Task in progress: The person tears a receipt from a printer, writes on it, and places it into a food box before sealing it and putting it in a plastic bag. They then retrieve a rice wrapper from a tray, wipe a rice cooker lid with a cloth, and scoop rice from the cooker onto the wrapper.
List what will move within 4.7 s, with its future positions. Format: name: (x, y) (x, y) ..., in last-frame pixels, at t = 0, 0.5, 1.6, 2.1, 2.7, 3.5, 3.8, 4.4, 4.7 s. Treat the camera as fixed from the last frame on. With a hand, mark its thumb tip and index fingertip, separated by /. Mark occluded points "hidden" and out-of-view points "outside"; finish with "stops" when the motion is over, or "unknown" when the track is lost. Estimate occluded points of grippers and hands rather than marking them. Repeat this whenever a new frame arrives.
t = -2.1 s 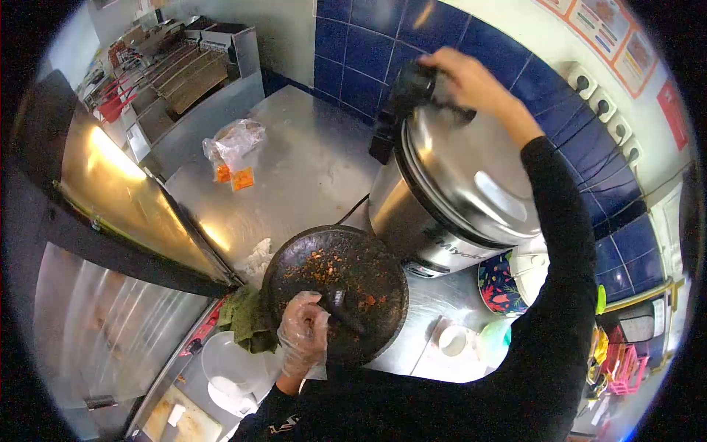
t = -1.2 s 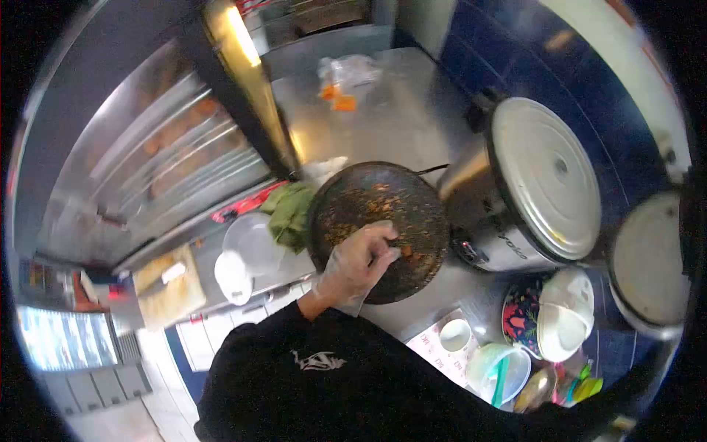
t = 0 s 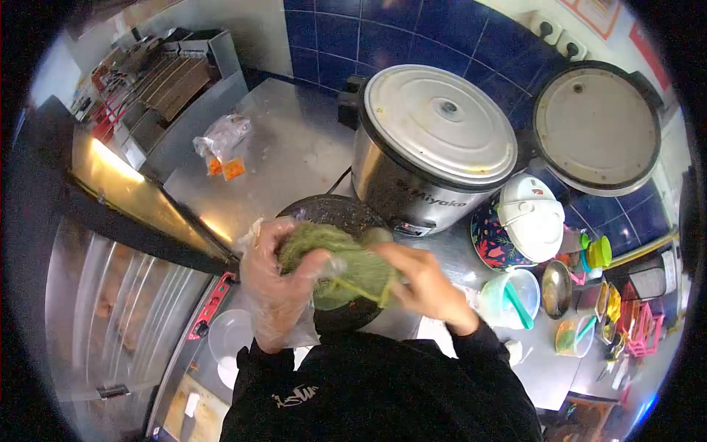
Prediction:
round aluminium inner lid: (440, 122) (440, 122) (422, 120) (453, 106) (301, 201) (312, 239) stops
green cloth: (337, 265) (500, 198) (477, 159) (506, 157) (305, 268) (323, 264) stops
teal rice scoop: (514, 303) (514, 303) (514, 303) (514, 303) (514, 303) (514, 303) (514, 299) (562, 233) (474, 101)
left hand: (335, 258)/(297, 228) (470, 249)/(465, 231) (478, 190)/(477, 178) (515, 201)/(518, 191) (284, 328)/(279, 309) (273, 268)/(251, 256) (290, 255)/(262, 230) (382, 264)/(362, 229) (353, 268)/(331, 239)
right hand: (384, 284)/(367, 248) (540, 143)/(532, 114) (459, 111)/(455, 102) (480, 97)/(480, 91) (287, 212)/(286, 204) (487, 270)/(497, 261) (528, 312)/(531, 310) (564, 274)/(563, 262) (505, 111)/(500, 103)

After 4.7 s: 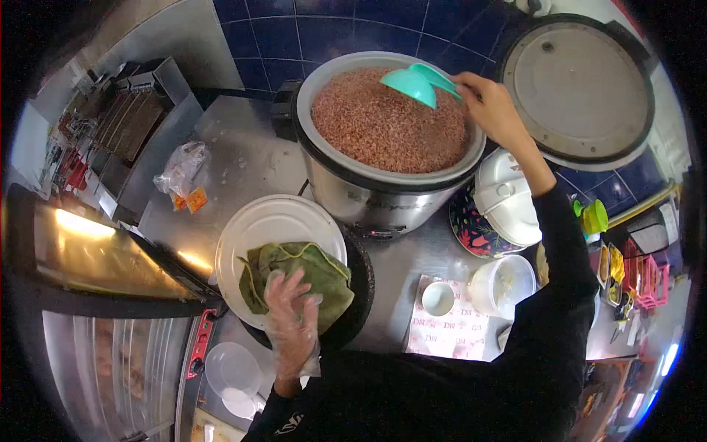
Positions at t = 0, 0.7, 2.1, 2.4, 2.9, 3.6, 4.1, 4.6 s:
teal rice scoop: (418, 84) (405, 120) (419, 123) (430, 132) (397, 97) (422, 119) (399, 90) (429, 137)
left hand: (313, 300)/(283, 274) (311, 280)/(291, 255) (319, 295)/(295, 269) (318, 296)/(294, 270) (327, 298)/(302, 271) (328, 303)/(302, 276) (323, 317)/(303, 292) (356, 352)/(327, 331)
right hand: (461, 88)/(454, 79) (453, 116)/(442, 115) (469, 127)/(460, 117) (490, 134)/(480, 125) (445, 100)/(438, 92) (457, 104)/(449, 99) (412, 85)/(410, 81) (445, 123)/(427, 109)

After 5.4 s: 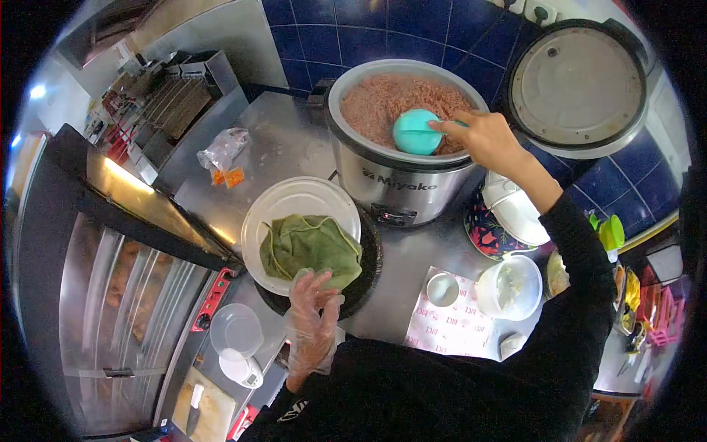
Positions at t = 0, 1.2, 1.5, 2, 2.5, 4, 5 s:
teal rice scoop: (419, 130) (427, 92) (413, 83) (431, 102) (412, 99) (423, 85) (428, 129)
left hand: (334, 301)/(312, 274) (344, 292)/(326, 266) (343, 295)/(322, 268) (341, 294)/(320, 268) (347, 293)/(326, 268) (328, 308)/(305, 284) (338, 296)/(326, 275)
right hand: (460, 133)/(434, 121) (451, 95)/(448, 87) (435, 84)/(434, 79) (465, 105)/(459, 94) (442, 96)/(437, 88) (448, 82)/(451, 81) (461, 116)/(455, 121)

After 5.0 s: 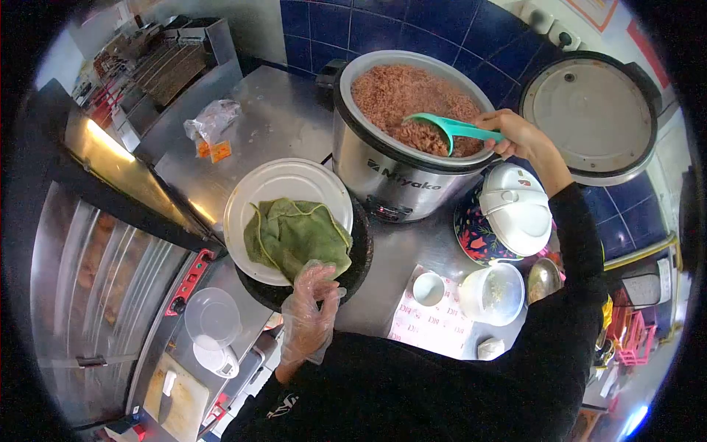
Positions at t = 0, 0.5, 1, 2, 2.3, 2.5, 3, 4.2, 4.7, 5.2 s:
teal rice scoop: (444, 129) (437, 104) (435, 123) (433, 100) (438, 114) (436, 128) (444, 131) (439, 123) (472, 108) (457, 125)
left hand: (334, 292)/(323, 269) (332, 294)/(317, 270) (330, 297)/(315, 274) (336, 293)/(323, 268) (336, 293)/(323, 269) (333, 294)/(319, 269) (338, 292)/(327, 270) (319, 292)/(312, 270) (328, 284)/(323, 260) (324, 301)/(320, 277)
right hand: (480, 122)/(472, 126) (477, 121)/(472, 106) (471, 123)/(467, 122) (476, 113)/(471, 101) (475, 116)/(472, 110) (472, 122)/(465, 122) (478, 122)/(468, 126) (469, 108)/(462, 115) (504, 126)/(503, 136) (488, 137)/(482, 137)

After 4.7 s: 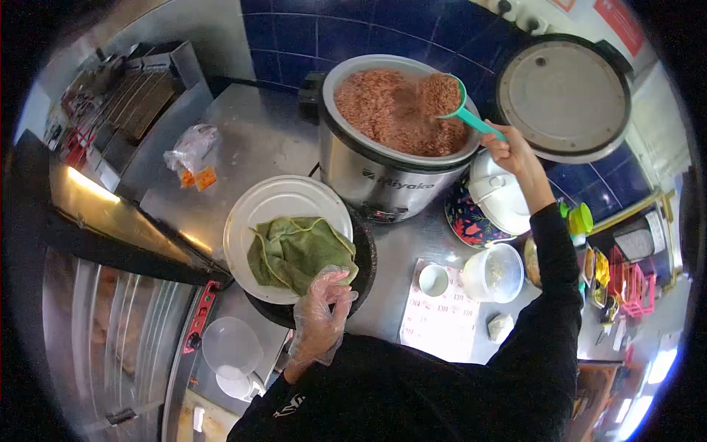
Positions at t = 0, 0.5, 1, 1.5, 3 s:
teal rice scoop: (454, 106) (443, 125) (431, 127) (425, 132) (485, 135)
left hand: (348, 296)/(339, 275) (346, 312)/(338, 291) (334, 315)/(324, 296) (338, 308)/(328, 289) (351, 333)/(347, 313)
right hand: (487, 119)/(487, 129) (474, 133)/(468, 133) (464, 125)/(459, 127) (456, 116)/(451, 120) (503, 187)/(507, 200)

